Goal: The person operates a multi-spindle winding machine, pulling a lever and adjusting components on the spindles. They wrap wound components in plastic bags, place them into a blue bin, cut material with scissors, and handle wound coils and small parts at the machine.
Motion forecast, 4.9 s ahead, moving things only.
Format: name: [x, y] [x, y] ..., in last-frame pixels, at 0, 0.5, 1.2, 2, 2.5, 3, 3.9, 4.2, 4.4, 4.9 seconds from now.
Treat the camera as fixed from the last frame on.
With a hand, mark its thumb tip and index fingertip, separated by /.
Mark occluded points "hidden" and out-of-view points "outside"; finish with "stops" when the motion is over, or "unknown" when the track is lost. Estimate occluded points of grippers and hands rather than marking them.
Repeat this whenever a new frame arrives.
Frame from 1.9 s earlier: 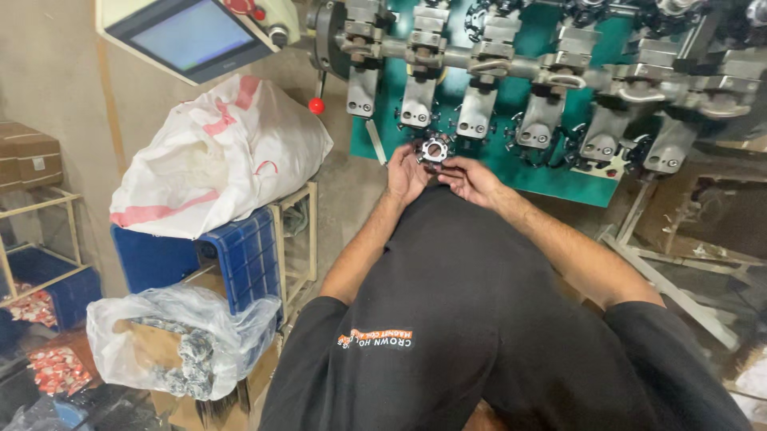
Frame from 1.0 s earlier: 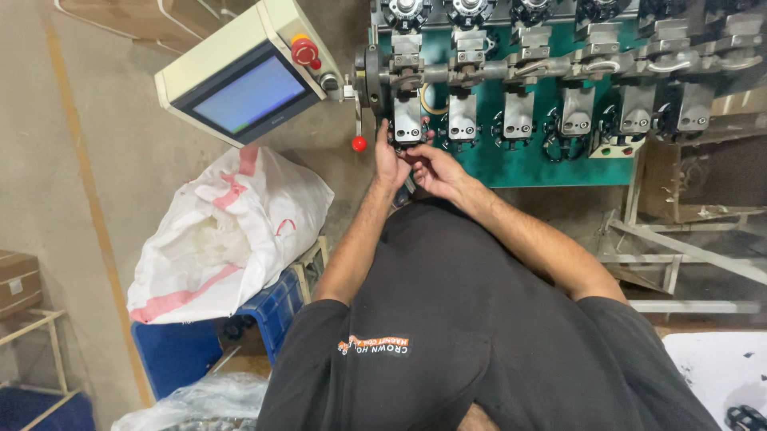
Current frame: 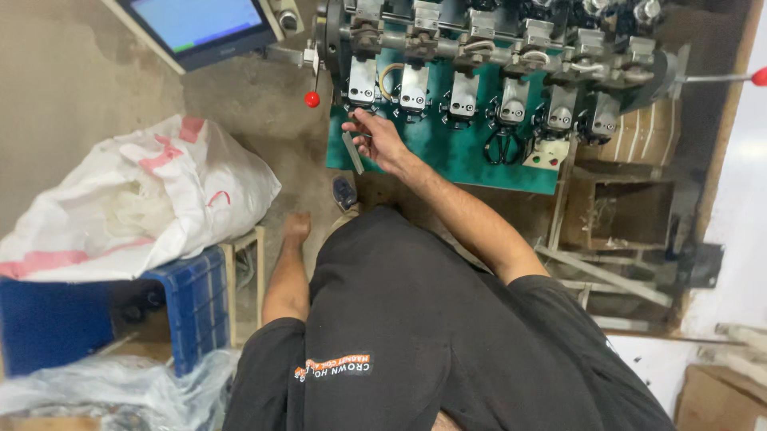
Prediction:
plastic-wrapped stator core: hidden hidden outside outside [106, 348] hidden hidden hidden hidden hidden
plastic-wrapped stator core: hidden hidden outside outside outside outside [76, 427] [63, 417] outside [87, 398]
wad of clear plastic wrappers: hidden hidden hidden hidden hidden [136, 329] outside [0, 421] [16, 410] [80, 383]
left hand: [320, 202]/[318, 202] [312, 310]/[320, 312] outside outside [98, 366]/[108, 366] outside outside outside outside outside
right hand: [356, 105]/[346, 111] [352, 98]/[345, 103] [236, 242]/[240, 252] [91, 415]/[95, 416] [101, 323]/[106, 318] [130, 337]/[129, 338] outside outside outside [61, 405]/[71, 403]

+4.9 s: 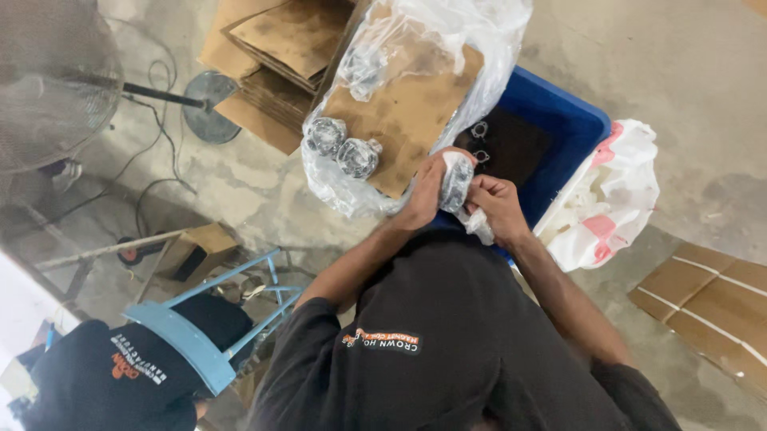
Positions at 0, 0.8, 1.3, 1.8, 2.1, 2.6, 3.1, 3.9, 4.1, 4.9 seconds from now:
plastic-wrapped stator core: [357, 157] [357, 157] [361, 155] [388, 153] [452, 143] [447, 159] [474, 159] [494, 185] hidden hidden
wad of clear plastic wrappers: [478, 224] [464, 226] [489, 203] [468, 193] [457, 182] [467, 185] [497, 198] [497, 226] [475, 212] [495, 229]
left hand: [442, 155]/[466, 163] [450, 168]/[474, 174] [381, 167]/[369, 142] [366, 130]/[363, 135] [442, 149]/[444, 128] [434, 159]/[436, 144] [456, 156]/[465, 161] [500, 203]/[498, 162] [459, 163]/[456, 146] [437, 129]/[429, 126]
right hand: [468, 189]/[463, 194] [459, 203]/[458, 205] [487, 193]/[484, 200] [483, 188]/[492, 187] [453, 151]/[446, 137] [465, 136]/[450, 144] [498, 156]/[489, 173] [513, 182]/[511, 181] [481, 196]/[484, 197] [489, 204]/[488, 208]

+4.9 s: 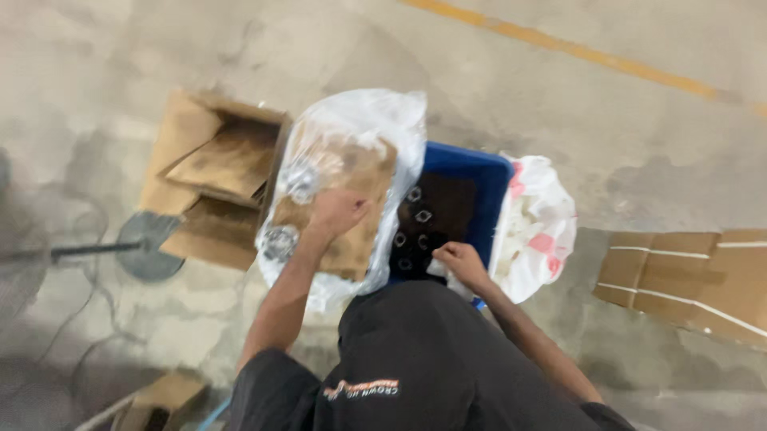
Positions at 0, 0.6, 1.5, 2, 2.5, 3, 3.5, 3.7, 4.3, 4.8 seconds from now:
plastic-wrapped stator core: [279, 243] [279, 243] [279, 243] [279, 243] [279, 243] [279, 243] [271, 241] [274, 238] [343, 227] [361, 215]
plastic-wrapped stator core: [300, 182] [304, 182] [389, 229] [397, 226] [393, 256] [406, 268] hidden hidden hidden hidden
wad of clear plastic wrappers: [448, 272] [440, 269] [438, 254] [432, 266] [442, 286] [435, 290] [431, 241] [425, 246] [408, 268] [423, 260]
left hand: [369, 203]/[362, 203] [329, 181]/[293, 159] [365, 223]/[386, 213] [373, 212]/[388, 209] [369, 218]/[385, 245] [404, 244]/[405, 249] [303, 240]/[272, 228] [296, 239]/[260, 225] [315, 226]/[338, 211] [349, 217]/[360, 212]
right hand: [435, 252]/[436, 256] [424, 244]/[426, 248] [404, 244]/[402, 230] [430, 236]/[428, 240] [420, 253]/[413, 246] [415, 258]/[412, 263] [439, 232]/[437, 241] [428, 234]/[436, 244] [386, 252]/[377, 232] [418, 230]/[418, 232]

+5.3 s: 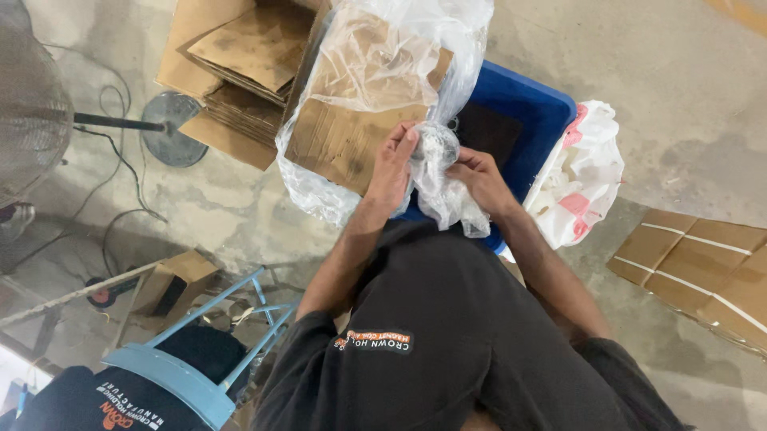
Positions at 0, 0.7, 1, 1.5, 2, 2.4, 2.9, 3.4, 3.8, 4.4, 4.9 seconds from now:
plastic-wrapped stator core: [434, 147] [448, 204] hidden hidden hidden hidden hidden hidden hidden hidden hidden
wad of clear plastic wrappers: [453, 201] [480, 211] [481, 185] [469, 173] [450, 169] [459, 170] [459, 164] [474, 172] [469, 157] [655, 200] [563, 176]
stained cardboard sheet: [362, 117] [362, 117] [362, 117] [362, 117] [360, 118] [370, 115] [230, 27] outside [181, 12] [258, 38] [258, 38]
left hand: [414, 133]/[425, 127] [433, 193]/[428, 191] [455, 192]/[453, 179] [456, 189]/[457, 165] [341, 158]/[354, 117] [326, 153]/[339, 122] [179, 55]/[154, 45] outside [195, 44]/[181, 44] [260, 55]/[254, 80] [355, 114]/[359, 122]
right hand: [448, 170]/[438, 159] [474, 189]/[470, 185] [490, 163]/[488, 159] [470, 166]/[463, 150] [455, 159]/[444, 149] [465, 158]/[455, 148] [466, 155]/[458, 143] [485, 162]/[479, 150] [477, 148]/[471, 135] [668, 206]/[670, 196] [562, 183]/[582, 178]

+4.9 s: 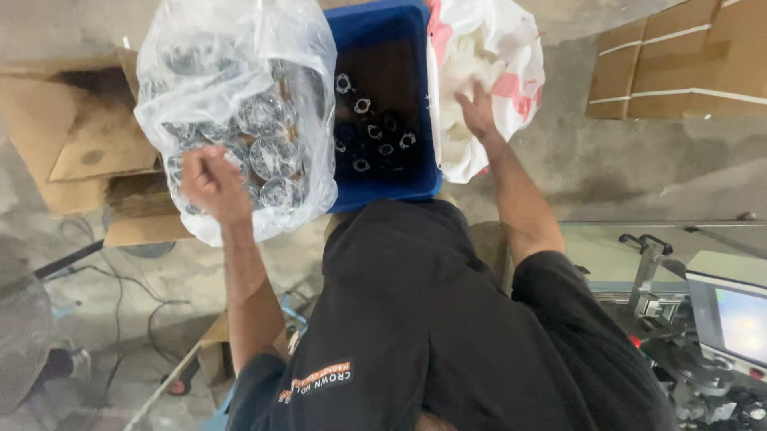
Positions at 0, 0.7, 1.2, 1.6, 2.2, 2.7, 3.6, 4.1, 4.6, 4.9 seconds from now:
stack of black stator cores: hidden hidden hidden hidden [348, 136] [352, 139] [371, 207] [336, 189] [388, 161] [482, 226]
stack of black stator cores: hidden hidden hidden hidden hidden hidden [361, 112] [358, 110] [422, 183] [467, 285]
left hand: [208, 152]/[221, 155] [392, 164]/[390, 138] [395, 145]/[402, 125] [356, 131]/[347, 123] [356, 130]/[346, 125] [357, 139]/[345, 132] [363, 202]/[369, 190] [318, 183]/[349, 178] [377, 140]/[407, 151] [486, 202]/[492, 209]
right hand: [472, 80]/[489, 61] [407, 149]/[403, 143] [483, 218]/[482, 215] [401, 156]/[402, 149] [379, 114]/[381, 116] [349, 96]/[355, 88] [350, 104]/[351, 95] [354, 106]/[358, 99] [437, 192]/[428, 175] [477, 292]/[472, 285]

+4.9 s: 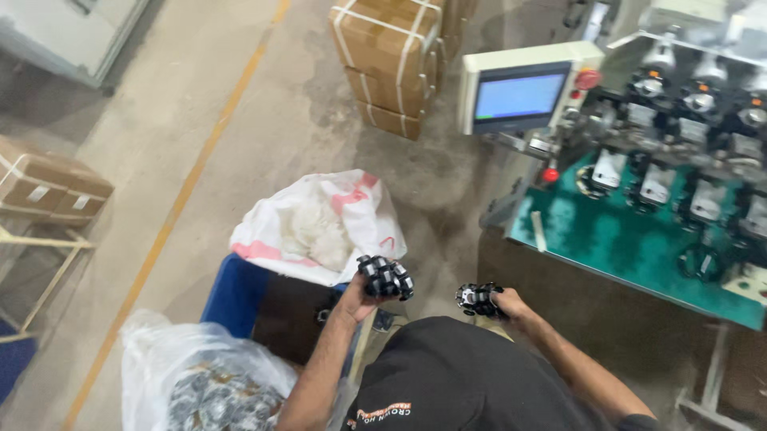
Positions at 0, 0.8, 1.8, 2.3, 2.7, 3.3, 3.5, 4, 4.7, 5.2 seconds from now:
stack of black stator cores: [385, 277] [605, 242] [621, 238] [621, 238] [621, 238] [621, 238] [621, 238] [621, 238] [621, 238] [622, 232]
stack of black stator cores: [481, 299] [646, 267] [659, 234] stops
short lever with red knob: [550, 175] [550, 175] [550, 175] [557, 160] [549, 170] [537, 171] [534, 177] [539, 178] [527, 181] [527, 181]
rotating metal bar with six clamps: [683, 138] [683, 138] [683, 138] [683, 138] [698, 180] stops
left hand: [370, 266]/[386, 261] [619, 240]/[604, 236] [545, 206]/[550, 212] [553, 136]/[547, 145] [549, 141]/[546, 160] [537, 145]/[530, 161] [532, 149]/[522, 167] [531, 154]/[538, 156] [570, 229]/[568, 230] [647, 230]/[597, 220]
right hand: [485, 294]/[478, 295] [659, 250]/[659, 256] outside outside outside outside outside outside [751, 298]/outside [728, 287]/[748, 289]

